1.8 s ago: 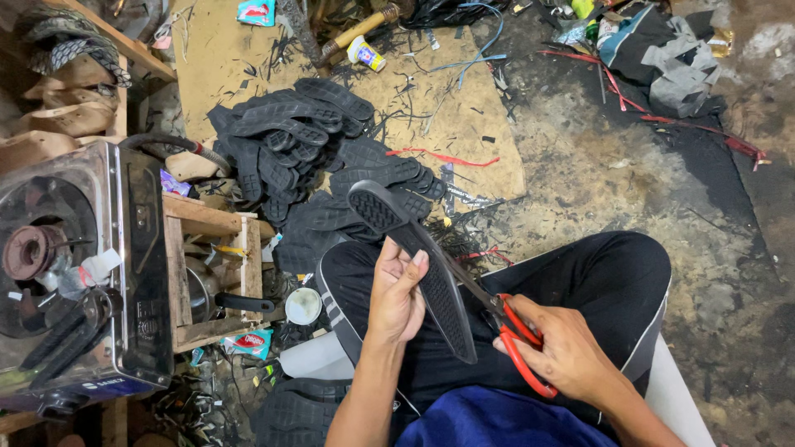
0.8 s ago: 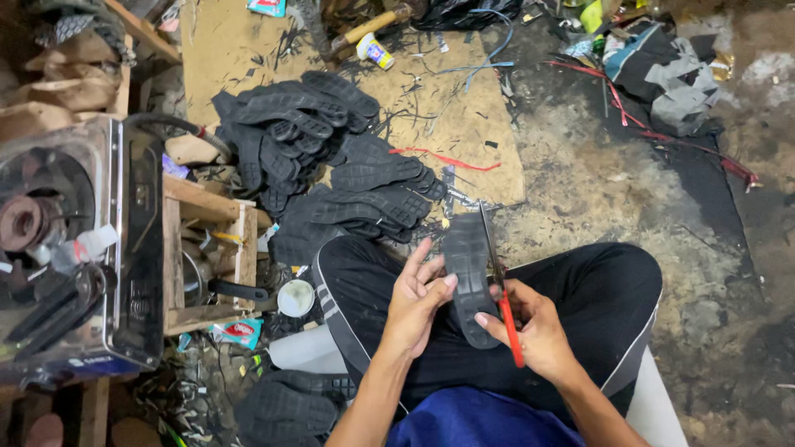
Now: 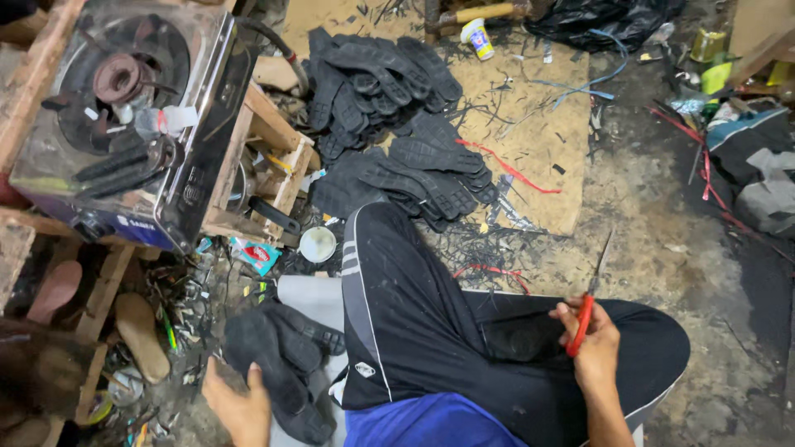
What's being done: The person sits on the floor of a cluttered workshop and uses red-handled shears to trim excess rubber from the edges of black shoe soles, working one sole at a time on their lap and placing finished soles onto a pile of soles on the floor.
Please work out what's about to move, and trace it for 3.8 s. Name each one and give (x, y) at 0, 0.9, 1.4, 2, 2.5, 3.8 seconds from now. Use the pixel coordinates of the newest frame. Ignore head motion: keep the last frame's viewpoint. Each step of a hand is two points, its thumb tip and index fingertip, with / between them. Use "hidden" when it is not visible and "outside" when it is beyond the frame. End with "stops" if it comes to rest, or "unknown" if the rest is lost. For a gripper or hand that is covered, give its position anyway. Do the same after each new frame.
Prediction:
red-handled shears: (589, 296) (687, 279) (674, 301) (593, 343) (590, 358) (583, 334)
black rubber shoe sole: (278, 375) hidden hidden (370, 346) stops
black rubber shoe sole: (436, 155) (449, 156) (472, 166) (472, 212) (468, 230) (480, 265)
left hand: (254, 353)/(213, 341) (515, 108)/(495, 102) (541, 150)/(527, 134) (541, 230)/(537, 189) (546, 260)/(543, 215) (551, 299)/(552, 253)
right hand: (559, 299)/(566, 291) (657, 258)/(676, 258) (647, 293)/(669, 294) (575, 367)/(585, 359) (573, 383)/(593, 355) (576, 356)/(585, 332)

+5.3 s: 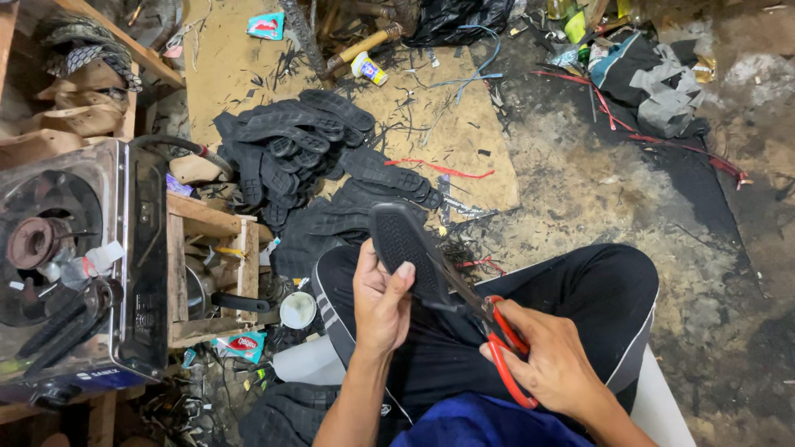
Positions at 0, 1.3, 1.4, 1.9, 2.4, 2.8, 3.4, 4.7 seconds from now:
red-handled shears: (487, 319) (484, 315) (487, 314) (494, 301) (514, 317) (533, 308) (519, 315) (540, 287)
black rubber shoe sole: (416, 258) (430, 288) (430, 286) (444, 300) (429, 298) (426, 297) (435, 294) (389, 156)
left hand: (409, 267)/(396, 237) (426, 282)/(419, 253) (423, 279)/(417, 251) (445, 295)/(442, 275) (431, 300)/(438, 274) (428, 301)/(434, 273) (435, 297)/(437, 270) (406, 246)/(376, 201)
right hand: (484, 349)/(494, 308) (481, 344)/(495, 308) (482, 344)/(503, 323) (486, 335)/(507, 291) (515, 352)/(530, 310) (528, 341)/(535, 289) (522, 355)/(532, 302) (538, 310)/(524, 314)

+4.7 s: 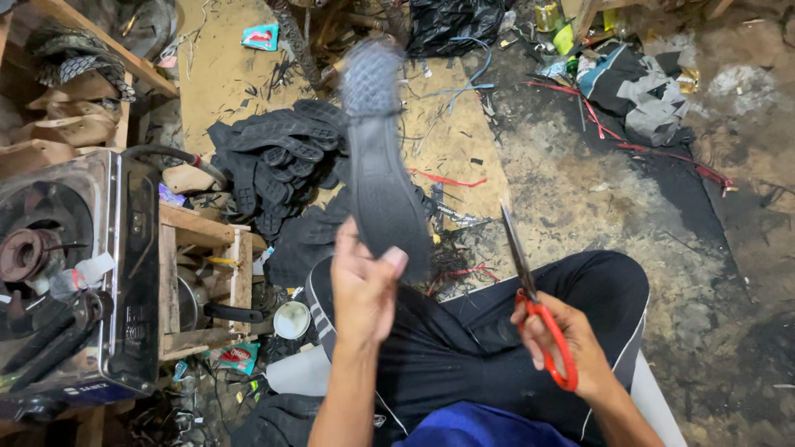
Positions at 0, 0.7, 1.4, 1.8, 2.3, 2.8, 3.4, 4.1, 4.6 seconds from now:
red-handled shears: (530, 296) (472, 287) (479, 299) (482, 318) (477, 326) (480, 325) (489, 326) (487, 337) (482, 332)
black rubber shoe sole: (380, 168) (405, 262) (398, 248) (382, 237) (379, 240) (385, 239) (388, 245) (399, 269) (411, 290)
left hand: (397, 257)/(367, 212) (422, 274)/(402, 243) (416, 270)/(388, 236) (408, 267)/(378, 226) (395, 263)/(375, 226) (410, 277)/(390, 228) (384, 267)/(389, 233) (414, 292)/(395, 244) (417, 291)/(401, 245)
right hand: (528, 318)/(515, 322) (452, 334)/(489, 273) (459, 344)/(495, 290) (462, 358)/(496, 309) (461, 367)/(486, 315) (468, 357)/(487, 321) (475, 358)/(499, 347) (481, 359)/(502, 349) (478, 357)/(485, 346)

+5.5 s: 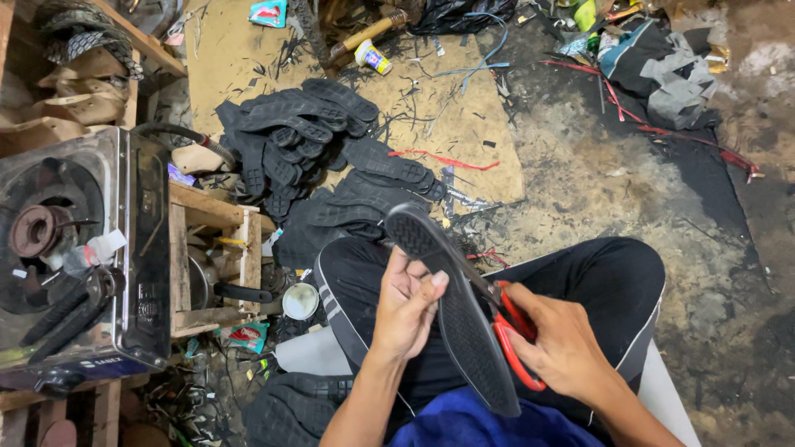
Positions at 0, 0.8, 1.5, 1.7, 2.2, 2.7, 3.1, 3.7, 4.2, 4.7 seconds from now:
red-handled shears: (497, 308) (496, 304) (478, 284) (484, 289) (508, 302) (514, 299) (530, 307) (557, 287) (490, 288) (480, 274)
black rubber shoe sole: (456, 304) (443, 280) (441, 276) (436, 281) (428, 264) (441, 268) (428, 266) (397, 114) (398, 233) (401, 237)
left hand: (445, 278)/(431, 231) (422, 256)/(423, 242) (430, 272)/(423, 251) (425, 268)/(419, 242) (422, 262)/(421, 237) (436, 271)/(440, 248) (426, 271)/(428, 215) (396, 225)/(365, 194) (421, 249)/(401, 214) (427, 257)/(412, 226)
right hand: (503, 329)/(505, 297) (490, 328)/(516, 324) (461, 341)/(497, 279) (469, 341)/(504, 286) (496, 352)/(525, 294) (499, 354)/(531, 289) (539, 354)/(550, 292) (536, 310)/(559, 317) (476, 333)/(508, 278) (463, 325)/(502, 272)

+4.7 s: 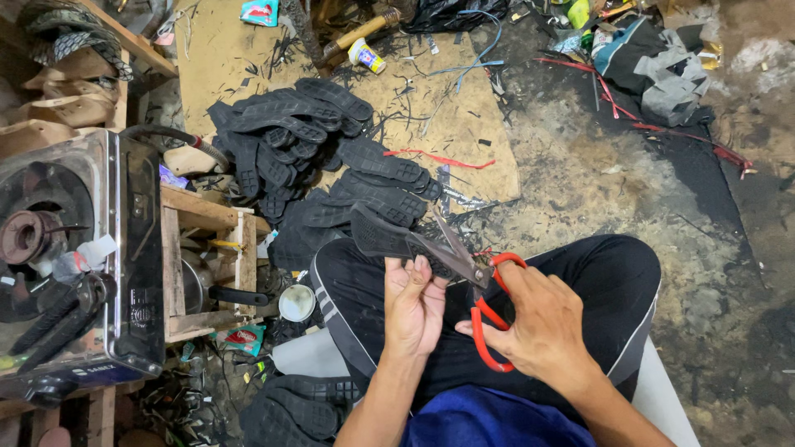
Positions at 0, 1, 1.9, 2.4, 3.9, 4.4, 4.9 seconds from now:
red-handled shears: (478, 278) (496, 293) (511, 299) (507, 303) (527, 276) (521, 279) (508, 309)
black rubber shoe sole: (397, 241) (380, 225) (391, 236) (346, 272) (378, 273) (411, 258) (403, 272)
left hand: (425, 262)/(408, 229) (394, 251)/(390, 217) (404, 258)/(402, 225) (413, 266)/(382, 236) (433, 288)/(413, 233) (426, 268)/(400, 231) (396, 257)/(399, 236)
right hand: (461, 330)/(500, 275) (479, 332)/(507, 300) (503, 325)/(504, 316) (495, 331)/(507, 318) (507, 296)/(510, 288) (483, 313)/(496, 297) (490, 334)/(512, 321)

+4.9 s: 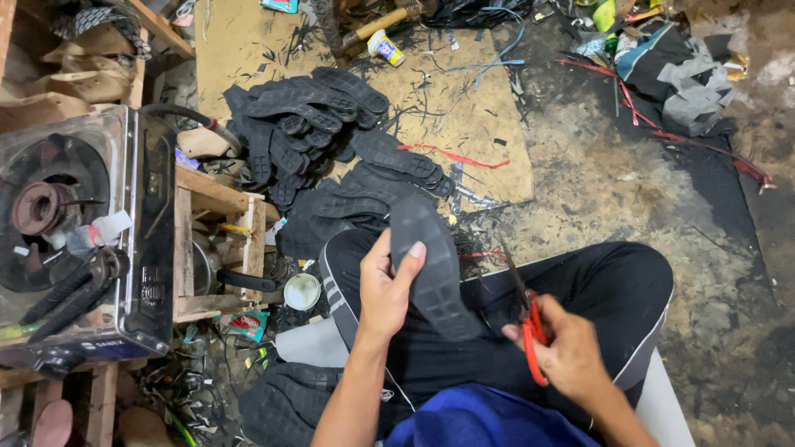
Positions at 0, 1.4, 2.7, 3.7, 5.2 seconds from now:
red-handled shears: (527, 308) (558, 289) (584, 249) (615, 243) (552, 319)
black rubber shoe sole: (429, 263) (440, 330) (302, 412) hidden hidden
black rubber shoe sole: hidden (389, 195) (389, 195) (406, 180) (451, 247)
left hand: (421, 247)/(425, 227) (446, 313)/(464, 265) (274, 331)/(253, 310) (443, 199)/(447, 164) (449, 239)/(439, 217)
right hand: (507, 332)/(530, 320) (572, 323)/(591, 277) (568, 250)/(564, 258) (595, 230)/(586, 239) (531, 350)/(552, 306)

